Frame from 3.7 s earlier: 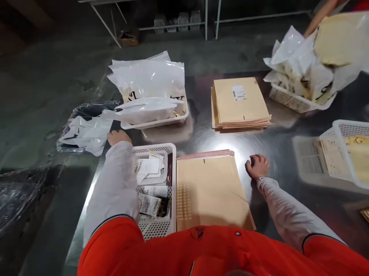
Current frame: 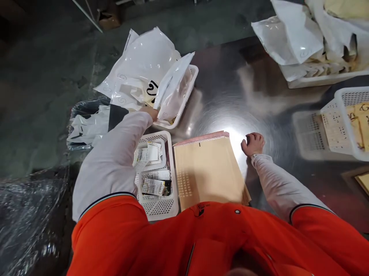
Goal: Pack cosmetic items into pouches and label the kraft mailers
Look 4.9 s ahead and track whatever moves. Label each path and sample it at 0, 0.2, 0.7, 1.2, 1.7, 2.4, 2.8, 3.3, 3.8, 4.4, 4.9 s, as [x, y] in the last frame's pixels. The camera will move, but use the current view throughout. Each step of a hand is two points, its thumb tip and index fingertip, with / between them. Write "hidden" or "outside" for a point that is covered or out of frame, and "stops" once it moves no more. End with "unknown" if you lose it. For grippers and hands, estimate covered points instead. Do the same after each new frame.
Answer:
white shipping label: hidden hidden [216, 211] [242, 224] [228, 205] [235, 211] [237, 208] [240, 199] [237, 229] [229, 206] [224, 181]
right hand: [243, 141]/[246, 137] [243, 140]/[245, 137] [228, 179]/[221, 160] [258, 260]/[235, 222] [239, 224]/[231, 202] [246, 217]/[230, 199] [235, 205]/[224, 189] [254, 200]/[250, 195] [252, 266]/[234, 237] [242, 237]/[228, 217] [224, 185]/[221, 177]

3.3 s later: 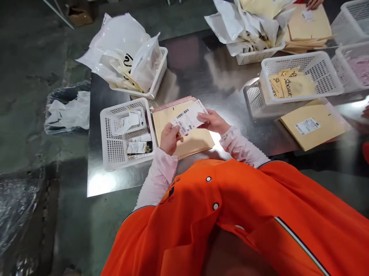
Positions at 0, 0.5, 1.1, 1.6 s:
white shipping label: [190, 118] [185, 129] [183, 124] [185, 120]
left hand: [180, 122]/[178, 122] [180, 114]/[181, 111] [179, 109]/[180, 108] [184, 107]/[185, 105]
right hand: [196, 114]/[195, 114] [192, 143]/[185, 136] [189, 134]/[183, 131] [183, 119]/[184, 121]

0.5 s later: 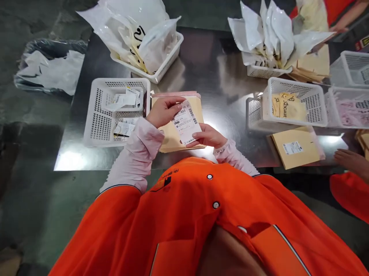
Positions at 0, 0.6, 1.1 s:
white shipping label: [187, 123] [185, 116] [186, 114]
right hand: [190, 137]/[184, 129] [189, 128]/[183, 123] [185, 112]/[185, 114]

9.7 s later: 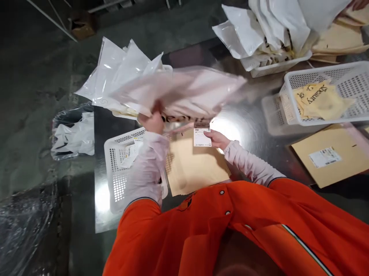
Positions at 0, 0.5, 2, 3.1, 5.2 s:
white shipping label: [202, 135] [204, 132] [201, 192] [203, 217] [260, 147]
white and yellow beauty pouch: [179, 94] [121, 81] [125, 91] stops
left hand: [163, 101]/[164, 103] [134, 102]/[132, 108] [219, 249]/[209, 222] [198, 257]/[196, 238] [153, 185]/[167, 196]
right hand: [199, 128]/[196, 129] [211, 142]/[204, 133] [224, 227]/[223, 207] [196, 246]/[194, 240] [200, 221]/[197, 211]

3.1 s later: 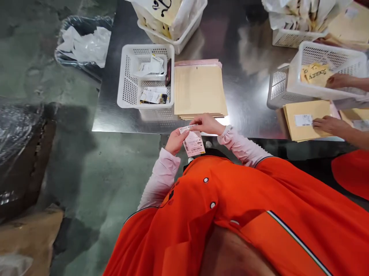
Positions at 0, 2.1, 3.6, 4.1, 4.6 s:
white shipping label: [193, 141] [257, 101] stops
white shipping label with yellow marks: hidden [186, 109] [179, 103] [167, 102] [168, 99]
left hand: [191, 131]/[189, 131] [169, 73]/[177, 87] [137, 63]/[131, 64] unknown
right hand: [189, 129]/[189, 128] [200, 108]/[196, 111] [172, 85]/[178, 99] [167, 88]/[170, 99] [173, 79]/[178, 92]

